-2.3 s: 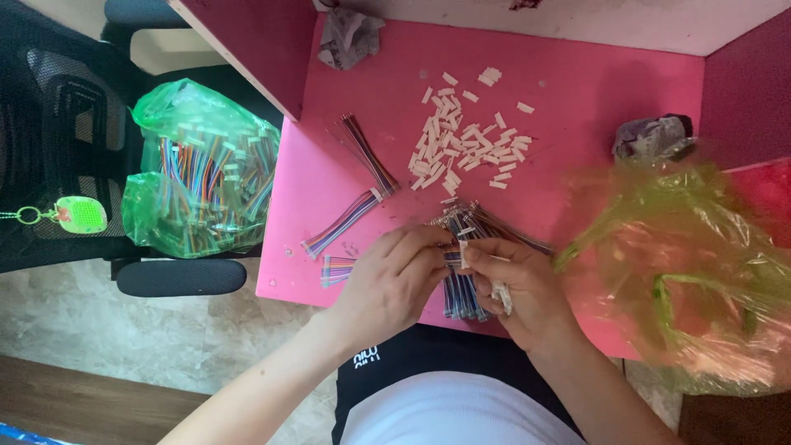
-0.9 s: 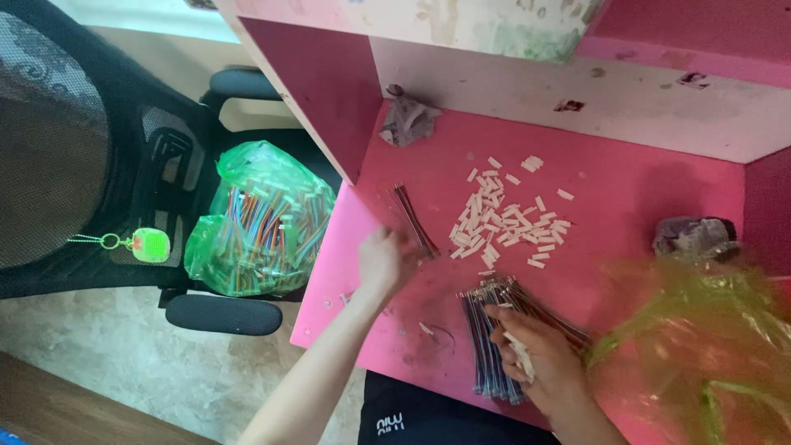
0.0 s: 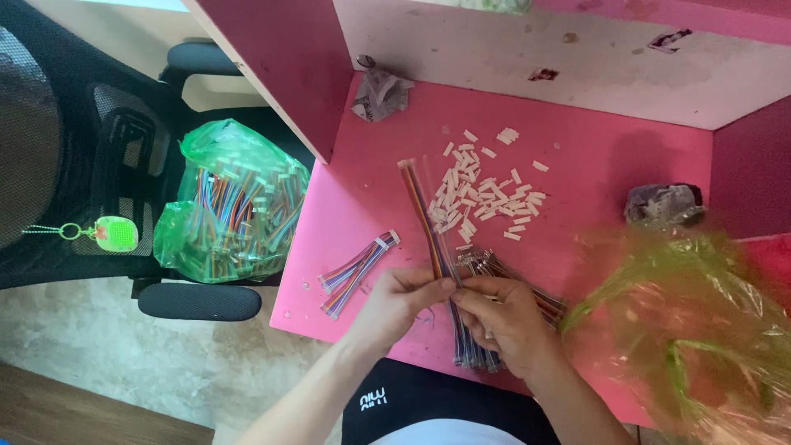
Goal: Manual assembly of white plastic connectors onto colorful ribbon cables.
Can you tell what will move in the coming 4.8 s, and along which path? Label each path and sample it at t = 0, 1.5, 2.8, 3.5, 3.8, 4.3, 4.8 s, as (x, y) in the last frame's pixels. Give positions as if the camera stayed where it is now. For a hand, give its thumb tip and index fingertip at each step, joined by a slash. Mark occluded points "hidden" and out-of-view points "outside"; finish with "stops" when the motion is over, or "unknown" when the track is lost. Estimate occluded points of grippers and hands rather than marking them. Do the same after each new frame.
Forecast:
colorful ribbon cable: (433, 241) (445, 333) (434, 338) (445, 336) (446, 329) (433, 323) (438, 340)
handful of white plastic connectors: (489, 329) (527, 330) (520, 337) (514, 334) (516, 334) (515, 327) (507, 341)
left hand: (449, 286)/(461, 283) (478, 304)/(482, 311) (472, 300)/(482, 313) (470, 302)/(484, 308) (471, 303)/(484, 308) (459, 292)/(471, 297) (471, 318)/(486, 323)
right hand: (459, 293)/(455, 298) (506, 275)/(506, 309) (491, 285)/(475, 297) (497, 279)/(499, 310) (496, 276)/(501, 309) (517, 275)/(474, 279) (492, 304)/(471, 291)

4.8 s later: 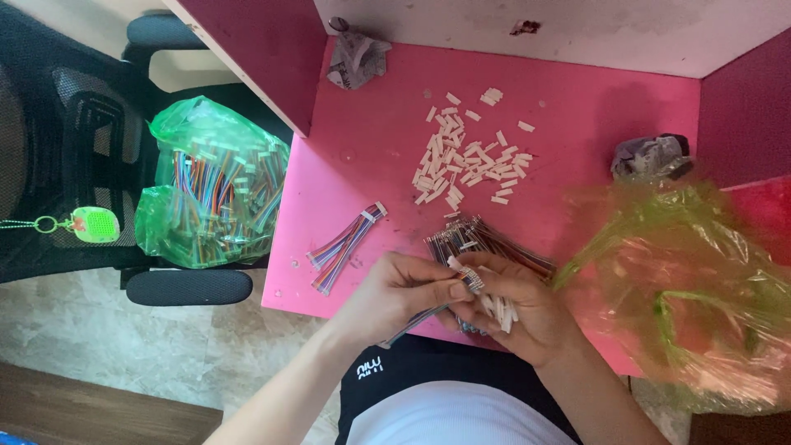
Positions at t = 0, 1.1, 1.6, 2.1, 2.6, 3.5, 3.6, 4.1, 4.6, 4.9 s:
colorful ribbon cable: (426, 311) (402, 309) (399, 307) (398, 305) (401, 306) (433, 284) (433, 280) (416, 269) (367, 249) (367, 249)
bundle of ribbon cables: (476, 260) (476, 260) (476, 260) (476, 260) (476, 260) (476, 260) (476, 260) (476, 260) (497, 270) (503, 274)
handful of white plastic connectors: (498, 309) (507, 308) (510, 310) (517, 309) (515, 306) (505, 292) (512, 290) (501, 284) hidden hidden
left hand: (460, 288)/(475, 292) (448, 298)/(451, 308) (451, 297)/(449, 309) (451, 295)/(447, 307) (453, 295)/(447, 305) (461, 290)/(446, 306) (462, 287)/(452, 302) (430, 265)/(431, 262) (477, 299)/(476, 284) (487, 294)/(497, 272)
right hand: (482, 273)/(460, 261) (488, 285)/(470, 280) (485, 286)/(470, 280) (483, 287)/(468, 281) (478, 284)/(465, 277) (473, 287)/(467, 280) (480, 282)/(472, 274) (472, 271)/(468, 265) (525, 293)/(533, 294) (541, 288)/(544, 282)

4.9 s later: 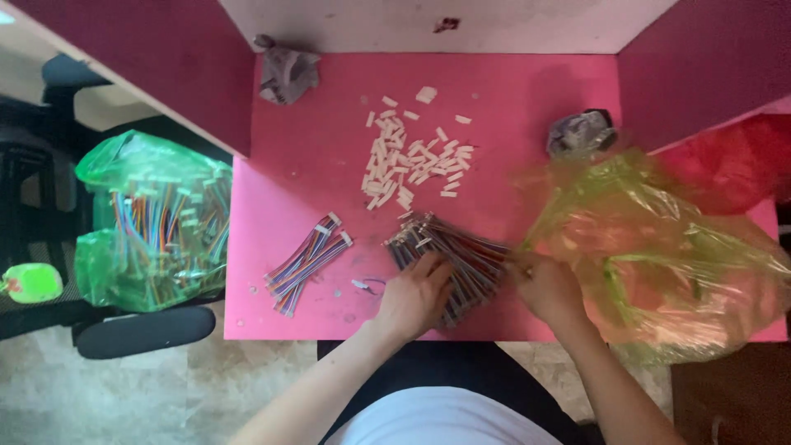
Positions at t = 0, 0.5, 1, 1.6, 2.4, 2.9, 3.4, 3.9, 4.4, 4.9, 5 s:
colorful ribbon cable: hidden hidden hidden (470, 246) (477, 218) (436, 254) (432, 309) (420, 318) (426, 307) (409, 306) (411, 318)
bundle of ribbon cables: (449, 265) (430, 257) (418, 252) stops
handful of white plastic connectors: hidden hidden hidden hidden (504, 305) (488, 309) (513, 288) (504, 293) stops
left hand: (450, 285)/(455, 263) (435, 270)/(445, 251) (435, 268)/(439, 247) (447, 287)/(451, 267) (466, 267)/(480, 281) (420, 194)/(438, 195) (468, 269)/(472, 275) (463, 269)/(470, 276) (454, 262)/(468, 269) (440, 265)/(454, 272) (444, 280)/(456, 288)
right hand: (503, 271)/(507, 264) (482, 272)/(492, 265) (468, 281)/(478, 267) (475, 295)/(496, 293) (472, 285)/(473, 298) (451, 314)/(459, 326) (490, 235)/(492, 273) (474, 244)/(464, 263) (474, 240)/(463, 259) (493, 252)/(469, 242) (486, 253)/(469, 245)

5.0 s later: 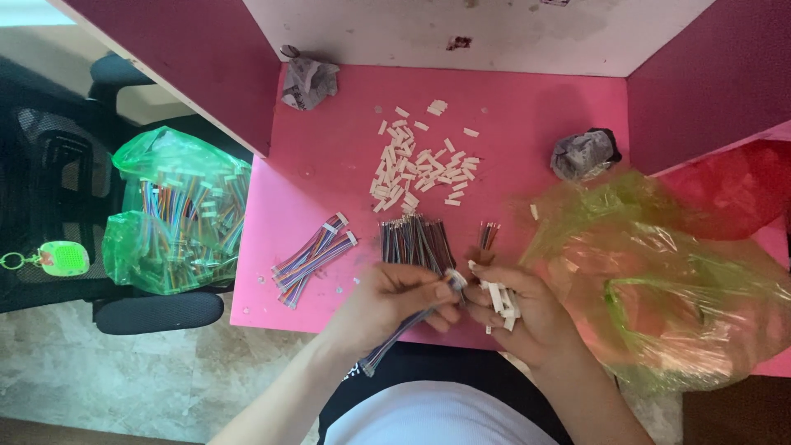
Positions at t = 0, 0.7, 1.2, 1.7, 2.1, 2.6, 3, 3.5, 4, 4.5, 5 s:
colorful ribbon cable: (410, 323) (411, 328) (398, 327) (389, 316) (387, 314) (384, 311) (383, 309) (383, 312) (391, 313) (400, 306) (415, 281)
handful of white plastic connectors: (502, 303) (492, 305) (504, 316) (510, 317) (512, 319) (512, 319) (510, 316) (507, 304) (502, 291) (493, 298) (497, 301)
left hand: (444, 287)/(455, 297) (441, 304)/(451, 311) (443, 310)/(448, 319) (440, 305)/(439, 317) (440, 306)/(438, 317) (440, 303)/(436, 313) (440, 302)/(437, 312) (439, 301)/(435, 310) (441, 301)/(437, 309) (433, 296)/(430, 313) (438, 289)/(427, 305)
right hand: (486, 265)/(471, 257) (476, 270)/(462, 268) (470, 292)/(452, 289) (475, 292)/(458, 285) (477, 291)/(459, 285) (470, 288)/(456, 281) (470, 288)/(454, 282) (465, 287)/(454, 281) (461, 293)/(455, 287) (457, 290)/(452, 282) (465, 278)/(458, 272)

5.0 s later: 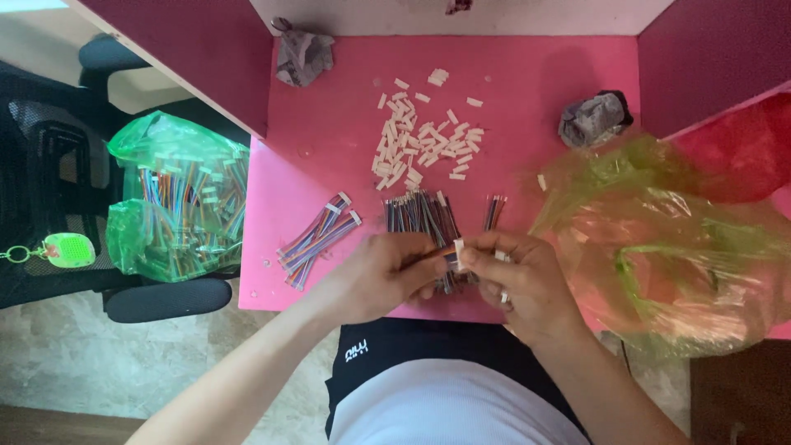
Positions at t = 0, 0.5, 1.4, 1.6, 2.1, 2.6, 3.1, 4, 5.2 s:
colorful ribbon cable: (418, 260) (419, 261) (348, 255) (349, 252) (350, 243) stops
colorful ribbon cable: hidden hidden (489, 250) (489, 250) (488, 236) (501, 213) (469, 194) (464, 285) (450, 291)
handful of white plastic connectors: (503, 278) (493, 279) hidden hidden hidden (537, 305) (528, 297) (543, 288) (538, 290)
left hand: (443, 268)/(432, 285) (438, 269)/(426, 280) (377, 238)/(372, 235) (356, 223)/(344, 211) (474, 280)/(474, 275) (484, 245)/(489, 250) (482, 242)/(494, 246) (495, 256)/(503, 258) (483, 259)/(489, 265)
right hand: (470, 256)/(463, 251) (463, 253)/(455, 252) (492, 250)/(493, 263) (484, 292)/(503, 277) (485, 283)/(487, 265) (521, 263)/(509, 266) (495, 263)/(492, 276) (524, 226)/(515, 258) (516, 230)/(510, 259)

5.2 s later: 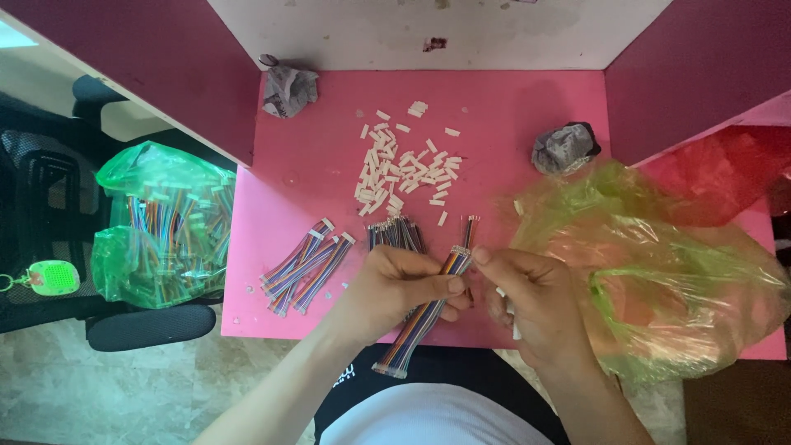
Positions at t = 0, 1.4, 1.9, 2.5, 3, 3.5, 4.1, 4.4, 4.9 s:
colorful ribbon cable: (424, 314) (406, 313) (404, 323) (383, 320) (379, 317) (376, 316) (421, 297) (402, 309) (415, 284)
handful of white plastic connectors: (509, 311) (498, 301) (501, 322) (506, 321) (508, 320) (504, 318) (493, 311) (491, 300) (483, 289)
left hand: (454, 283)/(461, 288) (435, 278)/(449, 282) (436, 295)/(450, 293) (427, 309)/(430, 316) (427, 306)/(431, 314) (425, 303)/(428, 309) (428, 305)/(427, 310) (420, 299)/(423, 314) (426, 292)/(421, 303)
right hand: (487, 254)/(483, 282) (486, 259)/(449, 246) (471, 290)/(450, 277) (470, 295)/(452, 285) (471, 295)/(451, 284) (460, 289)/(445, 280) (448, 293)/(442, 288) (447, 293)/(442, 284) (442, 292)/(437, 279)

